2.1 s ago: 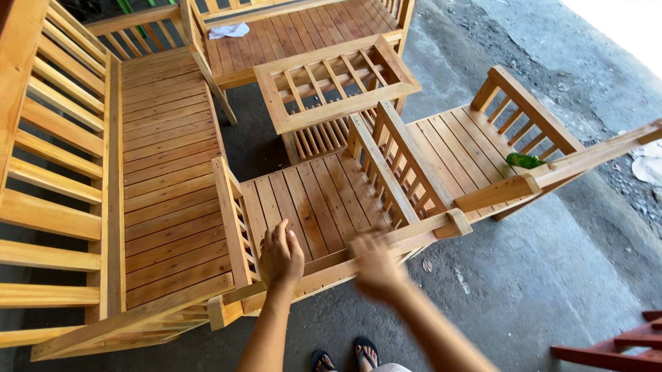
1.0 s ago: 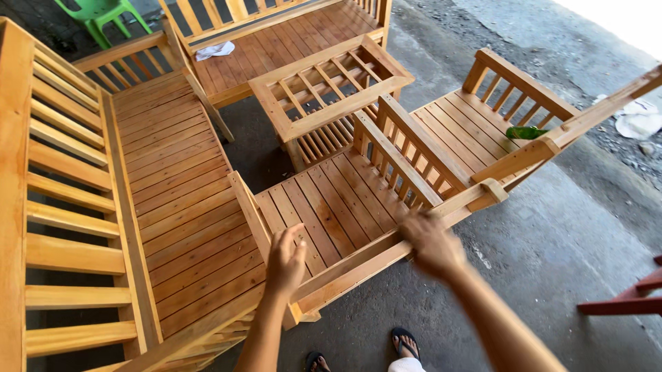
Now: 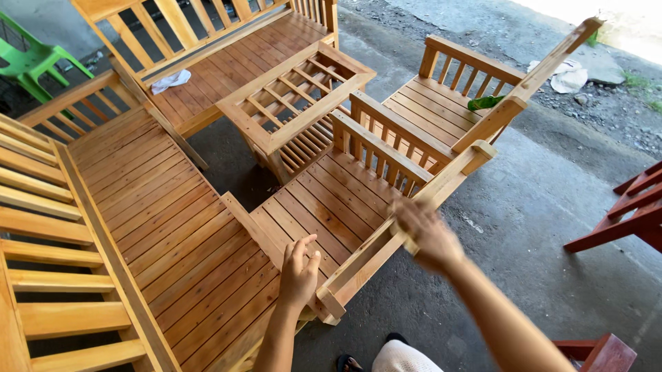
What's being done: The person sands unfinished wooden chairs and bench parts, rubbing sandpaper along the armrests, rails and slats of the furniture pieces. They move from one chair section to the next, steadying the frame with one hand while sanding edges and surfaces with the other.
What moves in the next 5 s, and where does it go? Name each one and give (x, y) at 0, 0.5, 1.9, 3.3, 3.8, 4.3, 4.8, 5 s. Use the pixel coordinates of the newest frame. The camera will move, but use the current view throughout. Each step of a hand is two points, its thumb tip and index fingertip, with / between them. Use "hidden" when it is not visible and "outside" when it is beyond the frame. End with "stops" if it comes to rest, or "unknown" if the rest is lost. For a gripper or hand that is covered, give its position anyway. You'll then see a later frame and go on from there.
folded sandpaper sheet: (410, 240) (420, 237) (436, 217) (450, 193) (435, 216) (444, 208) (461, 194) (407, 240)
left hand: (316, 252)/(314, 236) (359, 227)/(359, 215) (404, 205)/(400, 208) (403, 203)/(400, 208) (403, 204)/(399, 210) (403, 203)/(399, 209) (408, 198)/(405, 197) (404, 194)/(406, 187)
right hand: (414, 232)/(395, 199) (396, 247)/(423, 223) (434, 203)/(427, 198) (445, 188)/(432, 191) (436, 201)/(448, 187) (443, 195)/(435, 188) (458, 180)/(439, 179) (404, 228)/(397, 219)

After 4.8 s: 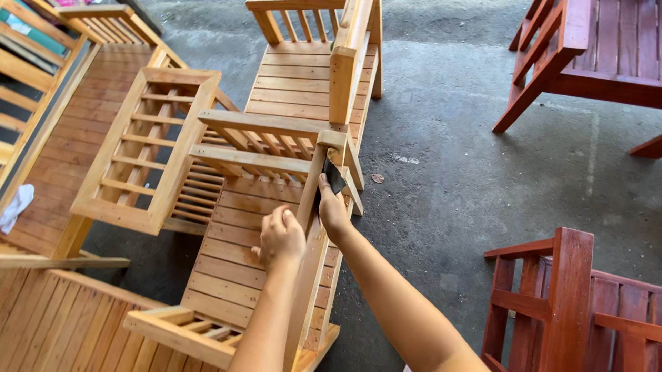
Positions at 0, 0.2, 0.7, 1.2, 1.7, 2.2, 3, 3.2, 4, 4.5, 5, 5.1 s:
folded sandpaper sheet: (333, 177) (303, 264) (352, 178) (323, 260) (346, 212) (354, 165) (294, 334) (357, 288) (280, 329) (294, 318) (282, 317) (294, 280)
left hand: (286, 212)/(288, 206) (274, 214)/(277, 201) (263, 295)/(261, 287) (267, 271)/(261, 271) (264, 269)/(262, 273) (255, 278)/(252, 265) (225, 362)/(223, 347) (226, 359)/(224, 343) (221, 360)/(217, 345) stops
right hand: (318, 167)/(304, 171) (290, 257)/(284, 245) (346, 176)/(343, 170) (310, 273)/(290, 265) (329, 219)/(309, 199) (338, 184)/(320, 163) (284, 322)/(259, 318) (333, 289)/(307, 275) (286, 349)/(255, 333) (273, 340)/(257, 331) (278, 346)/(251, 342) (280, 315)/(252, 306)

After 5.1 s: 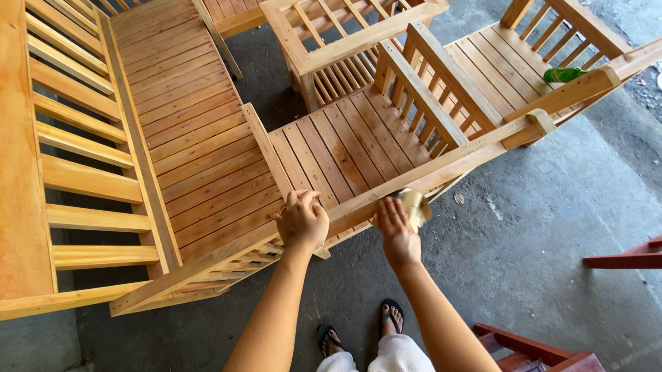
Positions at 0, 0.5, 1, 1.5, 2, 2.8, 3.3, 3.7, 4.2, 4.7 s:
folded sandpaper sheet: (410, 209) (422, 213) (325, 245) (321, 242) (315, 249) stops
left hand: (315, 204)/(318, 195) (313, 204)/(320, 198) (308, 202)/(313, 189) (303, 202)/(309, 190) (302, 204)/(313, 192) (302, 211)/(315, 200) stops
right hand: (375, 219)/(367, 196) (394, 212)/(387, 189) (333, 242)/(324, 222) (326, 260)/(315, 232) (322, 263)/(310, 240) (318, 275)/(315, 239) (319, 273)/(310, 241) (321, 272)/(312, 236) (320, 264)/(310, 242) (322, 260)/(306, 238)

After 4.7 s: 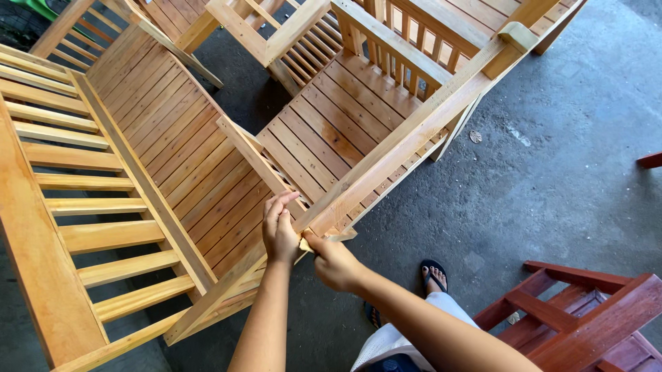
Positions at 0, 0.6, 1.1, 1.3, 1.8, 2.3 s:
folded sandpaper sheet: (307, 244) (304, 243) (362, 222) (341, 207) (354, 211) (349, 214)
left hand: (285, 210)/(298, 194) (283, 208)/(295, 193) (284, 214)/(296, 199) (297, 215)/(312, 203) (354, 174)/(373, 173) (360, 179)/(379, 173)
right hand: (319, 251)/(298, 233) (313, 248)/(295, 231) (378, 199)/(373, 198) (327, 211)/(325, 207) (343, 209)/(347, 186) (346, 205)/(380, 176)

